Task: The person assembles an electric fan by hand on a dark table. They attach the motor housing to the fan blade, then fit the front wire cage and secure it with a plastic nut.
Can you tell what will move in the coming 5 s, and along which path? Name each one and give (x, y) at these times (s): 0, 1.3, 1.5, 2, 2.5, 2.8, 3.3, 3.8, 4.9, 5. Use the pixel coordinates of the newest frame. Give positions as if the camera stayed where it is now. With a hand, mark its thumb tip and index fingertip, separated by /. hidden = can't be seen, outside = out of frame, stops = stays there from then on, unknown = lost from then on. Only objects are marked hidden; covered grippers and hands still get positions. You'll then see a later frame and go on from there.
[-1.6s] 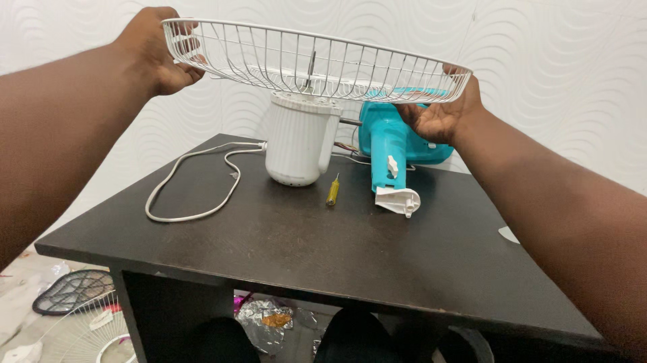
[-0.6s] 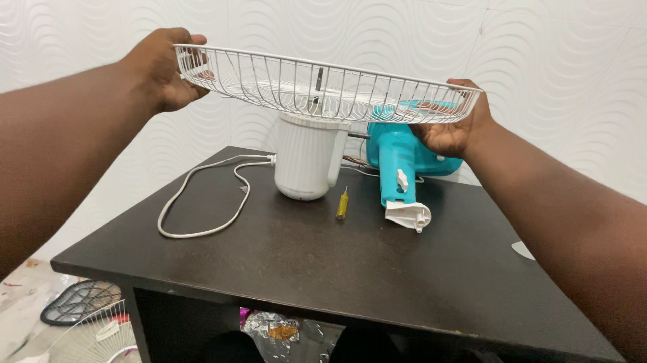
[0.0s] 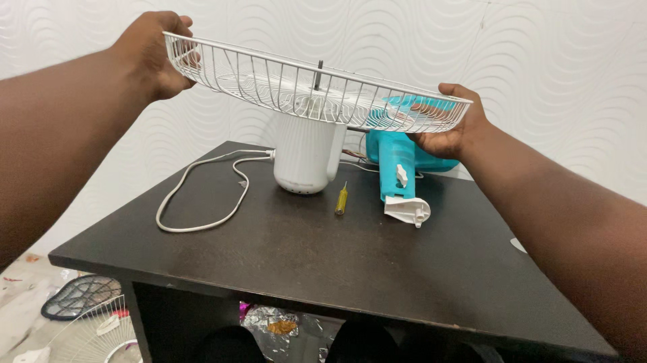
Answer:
white wire fan cage: (314, 90) (308, 100) (310, 96) (308, 97) (308, 97) (307, 101) stops
left hand: (185, 32)/(189, 22) (167, 27)/(191, 36) (155, 14)/(173, 25) (171, 29)/(197, 36) (180, 38)/(194, 38) (179, 38)/(195, 35) (183, 42)/(196, 48) (180, 41)/(199, 52) (183, 47)/(208, 57) (183, 46)/(208, 57)
right hand: (444, 89)/(408, 104) (441, 96)/(410, 107) (448, 93)/(416, 109) (450, 94)/(415, 114) (452, 96)/(420, 120) (450, 100)/(419, 119) (452, 102)/(419, 117) stops

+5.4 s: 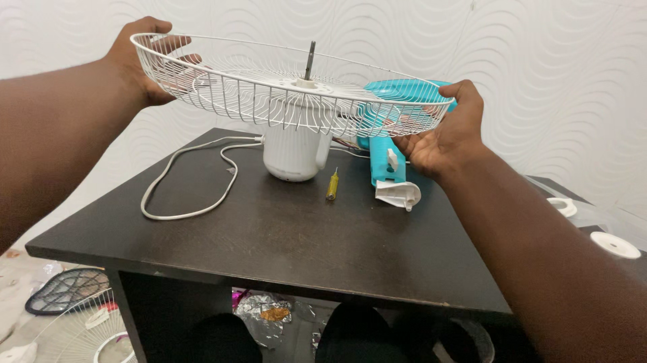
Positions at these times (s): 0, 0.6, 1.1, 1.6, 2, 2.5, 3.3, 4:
white wire fan cage: (294, 91) (292, 89) (292, 89) (289, 91) (288, 90) (293, 91) (275, 88) (275, 88)
left hand: (163, 26)/(189, 39) (157, 25)/(184, 38) (157, 26)/(175, 36) (156, 29)/(179, 36) (158, 14)/(175, 36) outside/(255, 2) (470, 142)/(470, 151) (469, 164)/(471, 175)
right hand: (444, 86)/(408, 96) (446, 83)/(415, 97) (446, 83)/(407, 95) (437, 89)/(410, 109) (437, 86)/(411, 105) (449, 84)/(423, 103) (489, 135)/(464, 139) (507, 153)/(498, 158)

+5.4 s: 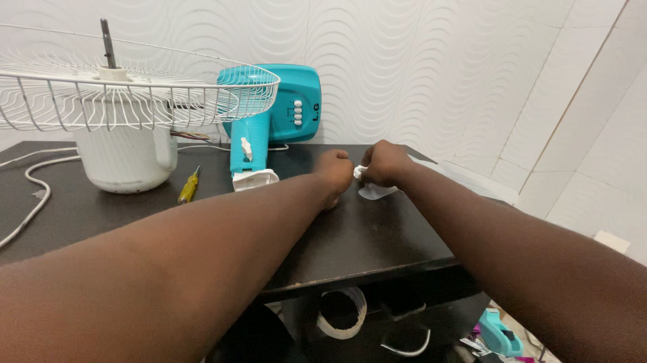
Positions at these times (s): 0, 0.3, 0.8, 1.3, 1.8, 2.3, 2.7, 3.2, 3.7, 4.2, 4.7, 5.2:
white plastic ring nut: (360, 172) (356, 172) (344, 151) (281, 112) (170, 44) (143, 82) (117, 67) (68, 16) (66, 61) (67, 63) (67, 69) (73, 69)
left hand: (346, 168)/(346, 154) (343, 167)/(345, 156) (341, 152)/(341, 154) (350, 107)/(326, 83) (180, 94)/(171, 76) (87, 84)/(77, 80) (86, 81)/(75, 76) (89, 88)/(89, 74) (92, 90)/(88, 75) (87, 73)/(87, 81) (85, 66)/(84, 72) (88, 76)/(87, 75)
right hand: (360, 179)/(368, 167) (353, 182)/(359, 167) (346, 157)/(349, 152) (329, 81)/(325, 79) (197, 48)/(210, 50) (178, 79)/(186, 83) (154, 67)/(163, 70) (92, 11)/(109, 21) (86, 63)/(109, 68) (103, 69)/(114, 70) (118, 70)/(122, 73) (133, 73)/(126, 72)

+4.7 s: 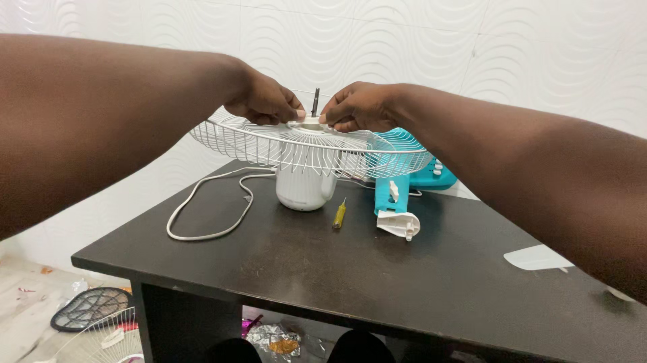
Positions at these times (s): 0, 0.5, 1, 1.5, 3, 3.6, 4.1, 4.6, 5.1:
left hand: (304, 116)/(298, 119) (305, 123)/(301, 121) (299, 121)/(298, 119) (289, 122)/(296, 117) (300, 124)/(299, 122) (297, 123)/(296, 123) (302, 125)/(303, 121) stops

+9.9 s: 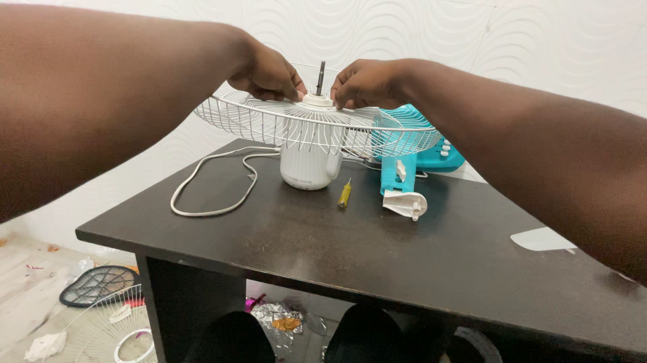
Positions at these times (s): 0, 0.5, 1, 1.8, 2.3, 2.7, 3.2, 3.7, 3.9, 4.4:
right hand: (337, 107)/(333, 103) (335, 107)/(329, 102) (337, 107)/(332, 103) (334, 107)/(323, 93) (334, 107)/(325, 101) (334, 107)/(333, 105) (334, 107)/(326, 99) (337, 108)/(323, 100) (341, 108)/(326, 103) (343, 110)/(336, 107)

